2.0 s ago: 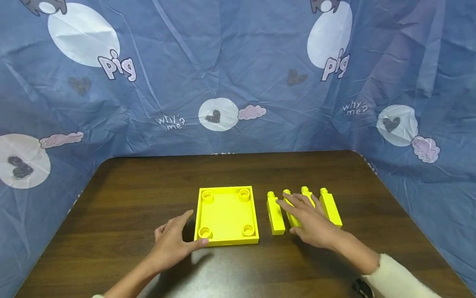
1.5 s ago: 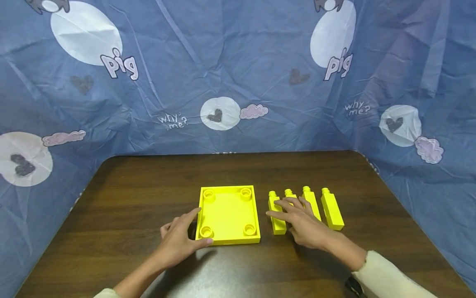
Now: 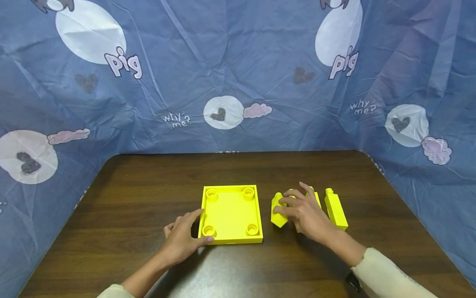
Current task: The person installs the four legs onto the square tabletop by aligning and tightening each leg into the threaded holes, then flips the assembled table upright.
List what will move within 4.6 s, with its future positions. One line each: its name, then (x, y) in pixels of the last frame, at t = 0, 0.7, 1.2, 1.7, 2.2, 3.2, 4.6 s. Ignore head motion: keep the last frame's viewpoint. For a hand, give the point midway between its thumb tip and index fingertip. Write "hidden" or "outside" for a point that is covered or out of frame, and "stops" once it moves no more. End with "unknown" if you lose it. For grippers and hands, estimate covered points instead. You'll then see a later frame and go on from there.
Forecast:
yellow table leg: (278, 211) (281, 196) (276, 194) (276, 191) (268, 189) (233, 184) (210, 176)
right hand: (279, 206) (280, 193) (276, 188) (275, 184) (268, 181) (233, 175) (210, 167)

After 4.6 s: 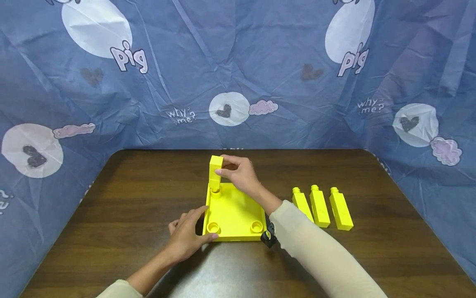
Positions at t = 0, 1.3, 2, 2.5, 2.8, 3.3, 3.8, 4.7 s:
right hand: (215, 164) (214, 163) (210, 166) (210, 169) (207, 174) (208, 174) (207, 167) (212, 170)

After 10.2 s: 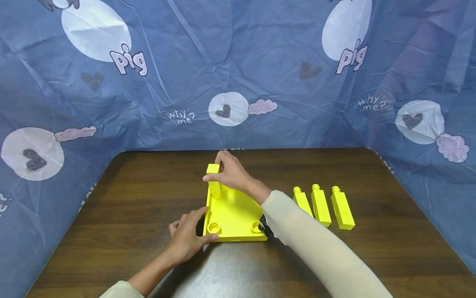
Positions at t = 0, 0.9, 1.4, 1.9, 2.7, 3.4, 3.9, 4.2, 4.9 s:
right hand: (211, 173) (209, 170) (209, 170) (213, 168) (244, 180) (276, 195) (295, 204) (301, 209) (301, 216)

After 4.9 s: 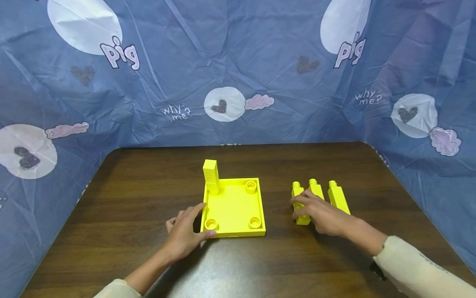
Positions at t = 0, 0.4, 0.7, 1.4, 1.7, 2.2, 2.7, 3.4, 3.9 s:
yellow table leg: (300, 203) (300, 203) (300, 203) (297, 198) (296, 196) (289, 187) (280, 175) (261, 167) (254, 170)
right hand: (298, 212) (298, 213) (297, 213) (289, 199) (291, 192) (287, 181) (279, 167) (258, 159) (251, 159)

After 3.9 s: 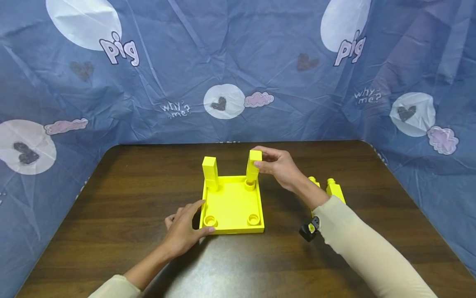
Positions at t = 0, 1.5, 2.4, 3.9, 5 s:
right hand: (250, 157) (241, 163) (241, 159) (247, 162) (250, 164)

